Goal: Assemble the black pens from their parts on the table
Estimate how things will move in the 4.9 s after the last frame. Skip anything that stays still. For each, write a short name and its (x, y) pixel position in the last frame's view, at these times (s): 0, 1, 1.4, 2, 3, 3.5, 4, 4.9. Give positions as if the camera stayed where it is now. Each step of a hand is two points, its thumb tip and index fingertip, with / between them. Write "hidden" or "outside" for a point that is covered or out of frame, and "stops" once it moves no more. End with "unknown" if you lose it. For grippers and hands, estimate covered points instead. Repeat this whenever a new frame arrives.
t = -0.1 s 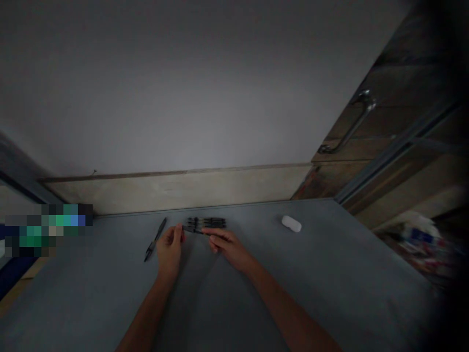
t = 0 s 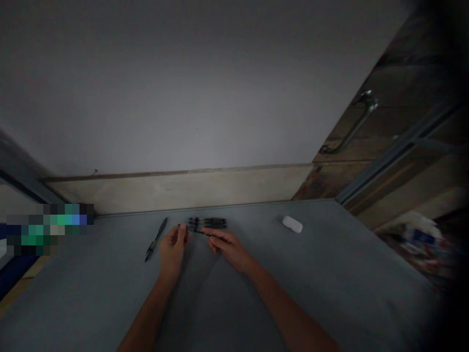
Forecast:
black retractable pen: (204, 234) (198, 239) (175, 231) (175, 233) (168, 236) (166, 238) (163, 239) (160, 240)
left hand: (187, 220)/(187, 239) (191, 225)/(196, 230) (177, 229)/(178, 225) (172, 237)/(177, 232) (170, 239)/(174, 232) (167, 238)/(172, 229) (165, 238)/(170, 229) (162, 237)/(165, 227)

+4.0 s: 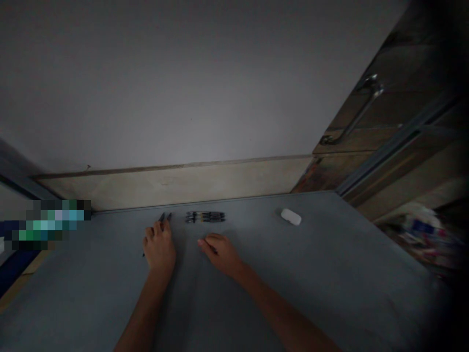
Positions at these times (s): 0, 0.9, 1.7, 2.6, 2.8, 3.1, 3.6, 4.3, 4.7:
left hand: (163, 233)/(168, 224) (160, 232)/(163, 222) (160, 231)/(163, 222) (170, 227)/(175, 218) (184, 229)/(192, 220) (189, 231)/(196, 222) (189, 231)/(195, 224) stops

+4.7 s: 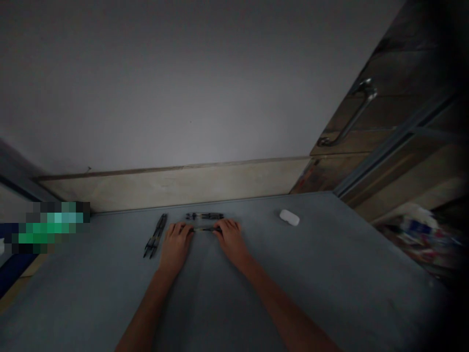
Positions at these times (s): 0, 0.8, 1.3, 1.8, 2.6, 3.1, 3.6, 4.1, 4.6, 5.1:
black pen barrel: (213, 230) (212, 237) (213, 240) (210, 243) (209, 241) (207, 247) (205, 255) (203, 258) (203, 253) (211, 241)
small black pen tip: (190, 230) (180, 226) (180, 227) (178, 227) (176, 226) (180, 226) (183, 225) (186, 224) (184, 224) (181, 227)
thin pen ink refill: (206, 230) (202, 232) (201, 234) (199, 237) (196, 235) (197, 238) (198, 243) (196, 245) (197, 243) (203, 236)
left hand: (189, 231)/(193, 228) (186, 218)/(190, 227) (188, 220)/(186, 239) (186, 220)/(179, 241) (183, 218)/(179, 240) (187, 220)/(186, 239) unknown
right hand: (216, 231)/(211, 229) (203, 237)/(201, 239) (201, 241)/(210, 250) (199, 244)/(208, 255) (198, 242)/(199, 251) unknown

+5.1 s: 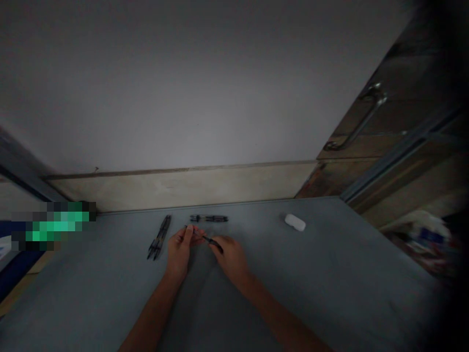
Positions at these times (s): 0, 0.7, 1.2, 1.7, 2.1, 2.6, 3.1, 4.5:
black pen barrel: (215, 244) (223, 237) (218, 236) (216, 236) (219, 235) (219, 234) (218, 234) (226, 233)
small black pen tip: (186, 230) (186, 236) (200, 241) (204, 244) (205, 240) (206, 242) (205, 241) (198, 246)
left hand: (195, 222)/(198, 231) (194, 224)/(190, 247) (203, 235)/(202, 248) (210, 241)/(209, 246) (210, 240)/(211, 247) (211, 242)/(210, 248) (206, 242)/(210, 244) (209, 239)/(200, 250)
right hand: (211, 245)/(206, 247) (212, 232)/(219, 247) (212, 237)/(211, 237) (212, 233)/(209, 238) (214, 234)/(209, 233) (213, 232)/(210, 232) (212, 235)/(208, 236) (220, 230)/(216, 231)

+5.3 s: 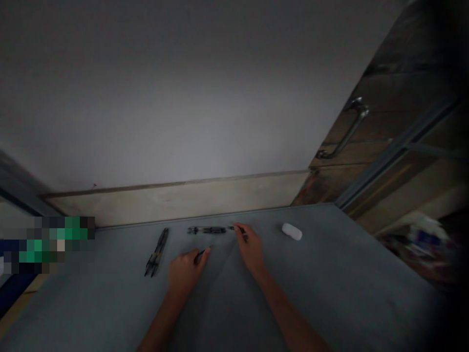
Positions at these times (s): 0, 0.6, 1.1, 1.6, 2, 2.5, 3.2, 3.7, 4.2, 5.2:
small black pen tip: (196, 258) (197, 261) (196, 261) (201, 265) (202, 263) (193, 253) (190, 250) (190, 250) (190, 250) (192, 256)
thin pen ink refill: (204, 251) (204, 254) (204, 255) (207, 259) (209, 257) (212, 246) (210, 245) (212, 246) (213, 244) (214, 249)
left hand: (204, 249)/(200, 263) (209, 251)/(202, 269) (210, 250)/(202, 268) (209, 255)/(202, 267) (206, 258)/(204, 266) (201, 244)/(196, 259) (201, 244)/(199, 248) (198, 240)/(200, 253) (198, 242)/(199, 254) (201, 245)/(193, 264)
right hand: (235, 226)/(231, 226) (232, 235)/(231, 236) (231, 231)/(230, 229) (230, 232)/(227, 237) (210, 249)/(222, 263) (216, 237)/(223, 252) (215, 239)/(210, 244) (220, 235)/(211, 244) stops

